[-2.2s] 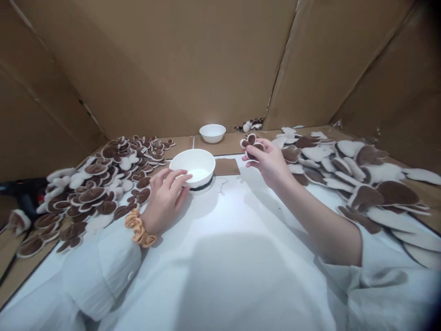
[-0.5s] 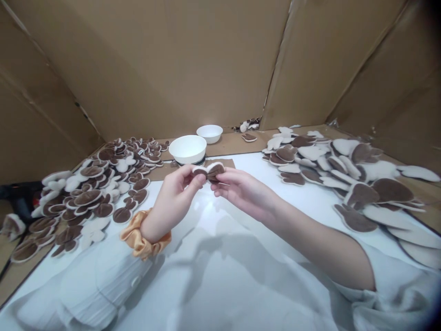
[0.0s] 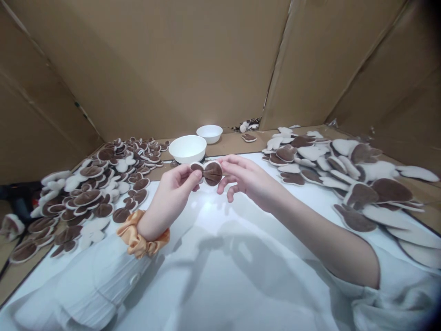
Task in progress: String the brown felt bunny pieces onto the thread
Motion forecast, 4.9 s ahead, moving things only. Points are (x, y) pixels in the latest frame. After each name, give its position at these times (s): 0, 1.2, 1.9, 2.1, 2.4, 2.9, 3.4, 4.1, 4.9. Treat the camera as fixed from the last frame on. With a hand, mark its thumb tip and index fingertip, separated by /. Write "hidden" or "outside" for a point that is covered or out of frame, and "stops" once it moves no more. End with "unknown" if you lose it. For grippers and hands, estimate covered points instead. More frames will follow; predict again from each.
small white-edged brown felt bunny: (208, 172) (209, 173) (207, 175) (205, 177) (204, 180) (203, 180) (205, 177) (204, 173) (209, 176)
left hand: (204, 172)/(205, 179) (212, 177)/(211, 181) (214, 182)/(212, 188) (212, 184)/(210, 191) (214, 183)/(210, 174) (210, 184)/(208, 175) (210, 182)/(209, 179) (207, 180)/(205, 187) (214, 184)/(215, 186)
right hand: (219, 165)/(215, 169) (212, 174)/(216, 175) (212, 171)/(217, 181) (212, 179)/(213, 177) (212, 173)/(215, 179) (214, 171)/(218, 177) (215, 165)/(216, 173) (217, 176)/(219, 161) (217, 162)/(224, 171)

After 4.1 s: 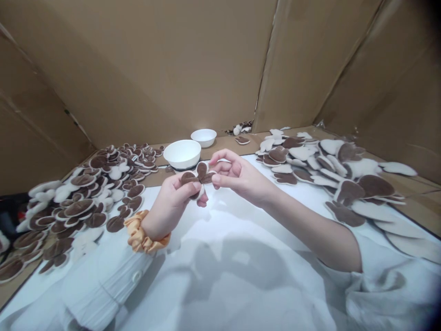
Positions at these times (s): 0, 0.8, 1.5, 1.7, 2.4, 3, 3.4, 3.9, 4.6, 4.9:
small white-edged brown felt bunny: (198, 177) (203, 180) (206, 179) (205, 179) (206, 183) (205, 188) (205, 191) (200, 195) (207, 180) (205, 181)
left hand: (202, 185)/(200, 192) (209, 188)/(210, 190) (200, 183)/(194, 165) (198, 182)/(194, 168) (199, 185)/(194, 172) (195, 188)/(193, 177) (203, 187)/(203, 190) (197, 184)/(200, 194) (203, 188)/(204, 191) (199, 188)/(201, 193)
right hand: (211, 181)/(213, 166) (211, 166)/(218, 175) (215, 178)/(207, 166) (215, 178)/(208, 167) (209, 183)/(210, 176) (206, 192)/(210, 184) (204, 190)/(207, 190) (201, 195)/(206, 196) (206, 183)/(208, 182) (207, 183)/(210, 185)

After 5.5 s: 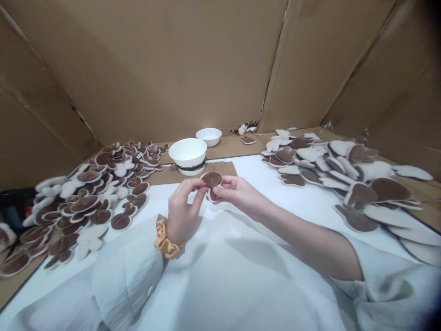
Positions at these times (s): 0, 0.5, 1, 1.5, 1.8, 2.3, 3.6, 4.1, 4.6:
small white-edged brown felt bunny: (212, 183) (214, 185) (213, 185) (208, 187) (209, 188) (211, 187) (144, 175) (75, 180) hidden
left hand: (205, 190)/(205, 187) (207, 190)/(208, 188) (203, 190)/(205, 189) (208, 189)/(202, 178) (196, 184)/(197, 177) (206, 190)/(206, 173) (155, 179)/(145, 164) (93, 179)/(66, 174) (95, 224)/(81, 192)
right hand: (211, 191)/(212, 188) (212, 197)/(207, 192) (211, 193)/(211, 193) (213, 195)/(210, 192) (214, 192)/(210, 189) (217, 187)/(216, 182) (221, 193)/(218, 181) (235, 204)/(233, 197) (265, 204)/(263, 198)

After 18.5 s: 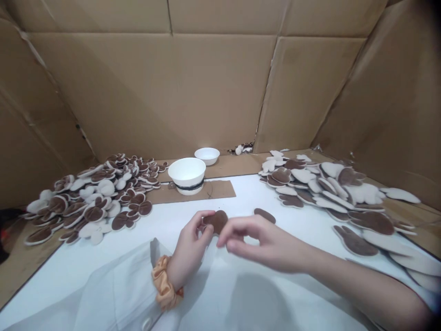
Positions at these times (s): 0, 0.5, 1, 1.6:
left hand: (212, 225)/(216, 214) (209, 228)/(217, 218) (206, 227)/(217, 221) (207, 226)/(212, 230)
right hand: (227, 249)/(221, 254) (227, 230)/(222, 232) (224, 229)/(213, 232) (220, 227)/(219, 235)

